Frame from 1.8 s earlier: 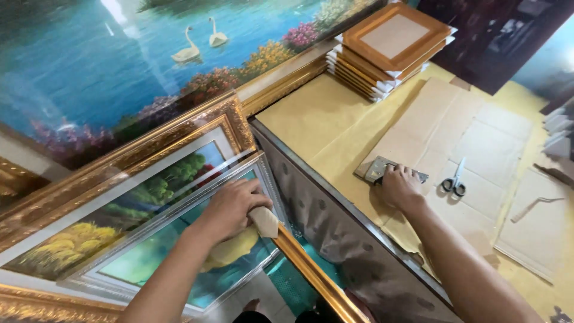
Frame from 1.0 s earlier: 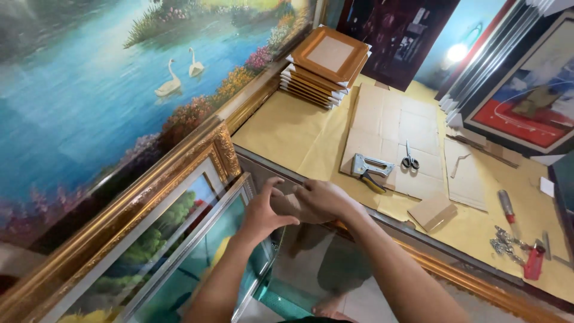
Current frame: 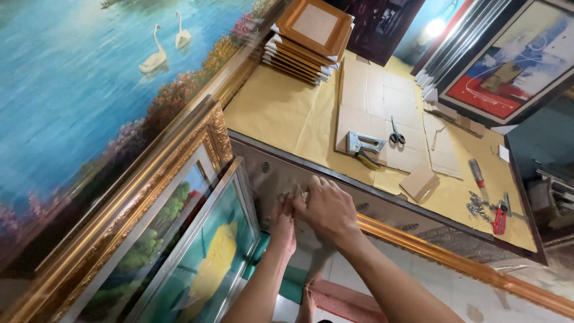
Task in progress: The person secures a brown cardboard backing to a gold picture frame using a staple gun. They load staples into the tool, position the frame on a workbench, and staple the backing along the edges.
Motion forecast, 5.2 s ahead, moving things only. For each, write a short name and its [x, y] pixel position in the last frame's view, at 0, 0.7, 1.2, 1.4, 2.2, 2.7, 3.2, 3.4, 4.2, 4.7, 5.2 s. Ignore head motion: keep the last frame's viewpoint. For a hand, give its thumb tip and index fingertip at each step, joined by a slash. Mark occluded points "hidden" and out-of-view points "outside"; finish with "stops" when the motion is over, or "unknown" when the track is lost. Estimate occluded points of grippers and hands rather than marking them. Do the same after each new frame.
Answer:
metal staple gun: [363, 146] [363, 146] [363, 146] [367, 144] [337, 138] [298, 244] [310, 248] [316, 250] [280, 284] [273, 312] [299, 251]
large gold picture frame: [395, 280] [394, 289] [384, 275] [381, 267] [372, 279] [367, 277] [364, 281] [366, 285] outside outside outside
brown cardboard corner protector: [294, 208] [295, 222] [322, 230] [318, 235] [306, 259] [302, 259] [301, 266] [302, 269] outside outside outside
left hand: [295, 193]/[300, 197] [278, 225]/[288, 208] [287, 215]/[301, 214] [288, 221]/[301, 221] [277, 242]/[295, 243] [275, 242]/[292, 240] [272, 248]/[288, 245] [274, 250]/[290, 246] [245, 313]/[245, 296] outside [245, 306]/[254, 292]
right hand: [296, 200]/[312, 199] [289, 202]/[300, 201] [320, 182]/[306, 195] [348, 162]/[355, 142] [356, 142]/[348, 139] [313, 208]/[316, 232] [315, 216]/[324, 240] [315, 220]/[325, 245] [285, 261]/[286, 276] [265, 306]/[280, 307] [323, 265]/[311, 267]

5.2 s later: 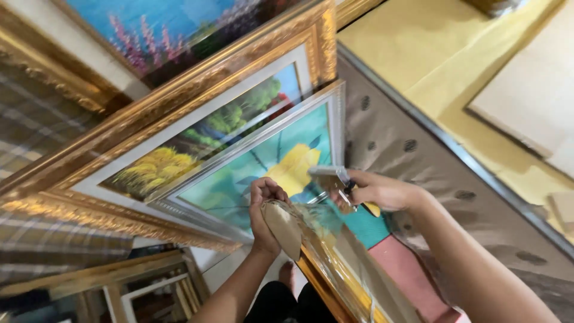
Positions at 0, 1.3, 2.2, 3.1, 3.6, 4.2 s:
metal staple gun: [339, 184] [520, 112] stops
large gold picture frame: [350, 278] [526, 311] outside outside outside outside
brown cardboard corner protector: [283, 229] [422, 123] [403, 156] outside hidden hidden
left hand: [257, 189]/[273, 187] [415, 85]/[414, 105] outside outside unknown
right hand: [346, 200]/[334, 196] [519, 187]/[518, 184] outside unknown

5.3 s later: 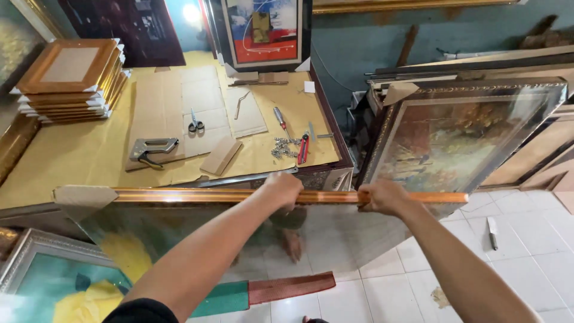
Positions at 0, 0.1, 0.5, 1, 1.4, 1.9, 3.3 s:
large gold picture frame: [278, 240] [285, 237] [339, 208] [310, 191] [198, 203] [234, 196] [200, 208]
left hand: [286, 207]/[288, 198] [283, 210]/[287, 194] [247, 228]/[251, 213] [220, 134]/[232, 137] [145, 137]/[175, 149] [160, 143]/[157, 155] [58, 217]/[82, 220]
right hand: [357, 212]/[360, 199] [360, 204]/[365, 191] [315, 198]/[310, 186] [222, 190]/[220, 191] [121, 176]/[120, 169] [268, 152]/[284, 141] [158, 186]/[192, 172]

